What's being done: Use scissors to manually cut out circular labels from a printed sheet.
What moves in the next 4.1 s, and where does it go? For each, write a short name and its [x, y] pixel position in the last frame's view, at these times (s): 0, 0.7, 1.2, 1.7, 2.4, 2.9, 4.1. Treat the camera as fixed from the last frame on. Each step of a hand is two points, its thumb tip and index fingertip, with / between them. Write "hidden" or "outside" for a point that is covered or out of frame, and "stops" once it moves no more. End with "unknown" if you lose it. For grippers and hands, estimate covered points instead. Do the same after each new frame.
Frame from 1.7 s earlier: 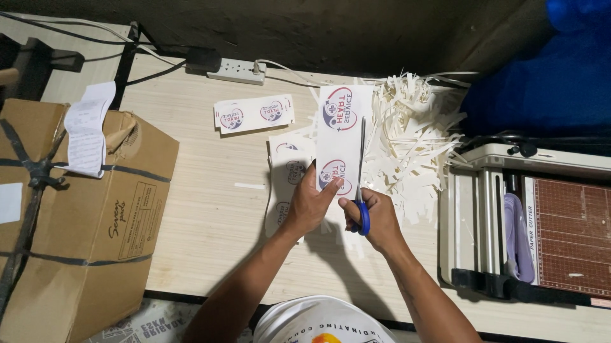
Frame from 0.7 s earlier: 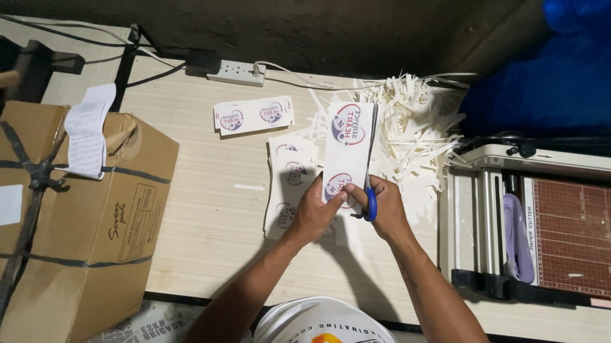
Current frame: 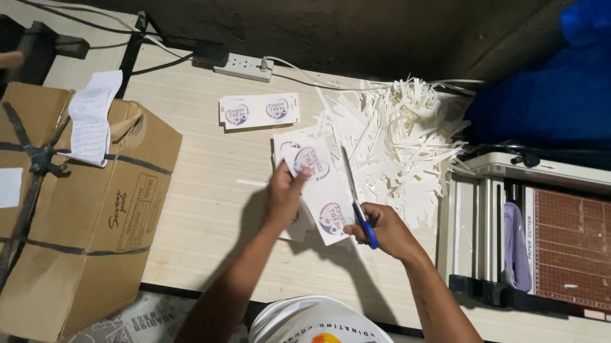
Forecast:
blue-handled scissors: [357, 206] [364, 204] [364, 202] [361, 206] [361, 203] [365, 183] [345, 208]
white sheet with two round logos: [320, 191] [259, 109] stops
white sheet with two round logos: [298, 227] [298, 227] [298, 227] [294, 189] [300, 166] [303, 184] [286, 157]
left hand: [309, 169]/[307, 163] [239, 121]/[237, 117] [243, 125]/[223, 118] [289, 195]/[275, 187] [293, 183]/[288, 174] [332, 200]/[328, 192] [329, 164]/[325, 156]
right hand: [344, 229]/[354, 229] [349, 215]/[358, 221] [350, 213]/[359, 221] [349, 220]/[357, 223] [349, 209]/[343, 215] [345, 199]/[351, 200] [332, 224]/[332, 227]

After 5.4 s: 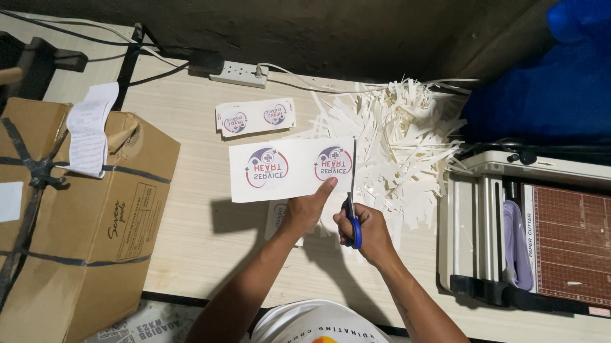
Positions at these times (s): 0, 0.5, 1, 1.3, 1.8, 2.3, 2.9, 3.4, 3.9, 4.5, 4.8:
blue-handled scissors: [351, 203] [381, 182] [362, 195] [342, 217] [343, 212] [343, 214] [345, 207] [347, 203] [354, 198] [356, 196] [361, 189]
white sheet with two round logos: [294, 169] [331, 164] [323, 145] [314, 128] [317, 127] [319, 125] [321, 131] [325, 136] [334, 146] [334, 148] [339, 156]
left hand: [334, 180]/[332, 176] [330, 200]/[332, 191] [324, 181]/[320, 173] [317, 165]/[312, 156] [320, 165]/[316, 154] [322, 165]/[317, 155] [324, 173]/[320, 161] [327, 176]/[322, 169] [333, 185]/[328, 174] [334, 187]/[331, 176] [336, 194]/[330, 185]
right hand: [334, 215]/[340, 223] [357, 199]/[361, 197] [344, 210]/[345, 210] [328, 237]/[331, 233] [331, 233]/[333, 231] [330, 232]/[334, 237] [329, 224]/[333, 229] [331, 218]/[337, 225] [336, 211]/[337, 213] [336, 206]/[344, 217] [342, 198]/[340, 202]

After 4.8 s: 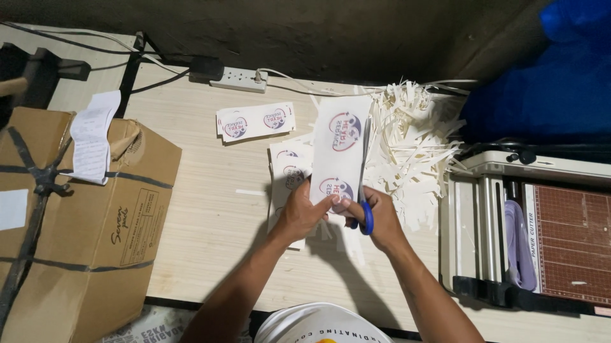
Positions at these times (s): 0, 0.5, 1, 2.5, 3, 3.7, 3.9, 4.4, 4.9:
blue-handled scissors: [362, 190] [365, 187] [369, 179] [403, 170] [358, 203] [346, 212] [346, 212] [354, 204] [356, 204]
white sheet with two round logos: [340, 156] [340, 160] [338, 164] [328, 177] [286, 173] [285, 169] [286, 169] [301, 177] [301, 177]
left hand: [337, 195]/[331, 186] [338, 200]/[334, 187] [337, 203]/[334, 191] [300, 188]/[314, 178] [330, 177]/[329, 169] [330, 169]/[329, 165] [330, 169]/[330, 165] [341, 183]/[338, 174] [343, 183]/[339, 175]
right hand: [343, 199]/[342, 203] [345, 195]/[344, 196] [353, 191]/[353, 196] [377, 183]/[384, 186] [339, 221]/[342, 214] [330, 229]/[335, 235] [331, 229]/[338, 235] [336, 221]/[341, 225] [337, 219]/[345, 226]

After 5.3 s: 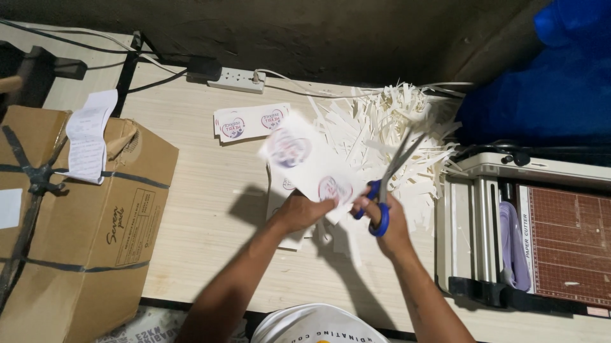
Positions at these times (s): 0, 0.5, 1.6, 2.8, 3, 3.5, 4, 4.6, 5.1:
blue-handled scissors: [382, 188] [379, 184] [350, 252] [351, 286] [350, 295] [359, 311] [356, 301] [365, 283] [369, 263]
white sheet with two round logos: [310, 166] [339, 151] [325, 153] [335, 200] [332, 208] [342, 237] [338, 232] [345, 224] [348, 211]
left hand: [335, 202]/[335, 189] [344, 195]/[337, 182] [331, 206]/[323, 185] [337, 265]/[333, 239] [333, 273]/[330, 248] [336, 305]/[335, 280] [333, 296]/[332, 270] [338, 284]/[335, 260] [339, 267]/[335, 243]
right hand: [361, 200]/[360, 196] [356, 198]/[361, 196] [332, 272]/[336, 274] [326, 304]/[333, 308] [325, 314]/[331, 317] [330, 326]/[330, 312] [326, 313]/[330, 310] [335, 295]/[334, 286] [340, 273]/[342, 271]

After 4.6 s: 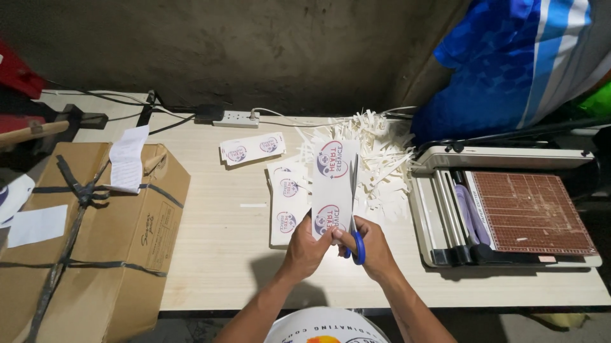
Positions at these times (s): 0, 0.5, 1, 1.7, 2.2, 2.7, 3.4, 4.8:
blue-handled scissors: [353, 222] [355, 216] [357, 214] [348, 207] [346, 234] [352, 215] [343, 223] [277, 222]
white sheet with two round logos: [334, 190] [335, 186] [335, 197] [325, 198] [318, 232] [290, 210] [249, 166] [249, 166]
pile of white paper scraps: [377, 161] [377, 161] [377, 161] [377, 161] [377, 161] [377, 161] [377, 161] [359, 165]
left hand: [335, 228]/[331, 216] [334, 221]/[330, 209] [336, 233]/[333, 220] [332, 226]/[329, 218] [302, 217]/[303, 216] [271, 216]/[273, 212] [242, 180]/[228, 183] [288, 230]/[287, 220]
right hand: [334, 230]/[333, 233] [336, 222]/[338, 229] [340, 220]/[337, 220] [334, 216]/[336, 219] [342, 254]/[353, 254] [340, 227]/[347, 230] [340, 242]/[341, 238] [340, 224]/[337, 205]

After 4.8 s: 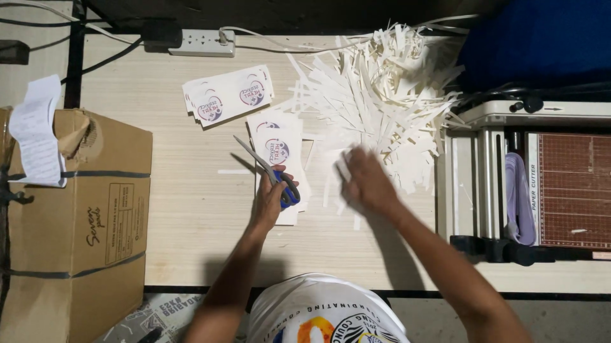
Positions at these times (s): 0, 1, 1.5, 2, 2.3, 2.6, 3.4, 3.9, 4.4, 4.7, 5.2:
blue-handled scissors: [271, 172] [273, 172] [271, 172] [271, 169] [269, 170] [268, 169] [272, 169] [273, 170] [295, 165] [315, 183] [346, 201]
pile of white paper scraps: [384, 105] [386, 105] [386, 99] [385, 91] [385, 92] [388, 88] [387, 92] [394, 92] [387, 104] stops
left hand: [284, 184]/[283, 168] [285, 184]/[285, 168] [283, 182]/[284, 168] [282, 178]/[282, 165] [280, 181]/[282, 168] [280, 179]/[282, 166] [281, 181]/[283, 166] [284, 177]/[285, 167] [305, 170]/[302, 162] [319, 183]/[319, 178] [269, 186]/[253, 179]
right hand: [348, 178]/[347, 152] [357, 168]/[351, 150] [334, 153]/[331, 134] [309, 122]/[283, 100] [321, 115]/[311, 101] [313, 105]/[319, 93] [290, 108]/[271, 102] [334, 116]/[323, 103] [318, 194]/[317, 182] [317, 204]/[314, 194] [331, 221]/[343, 213]

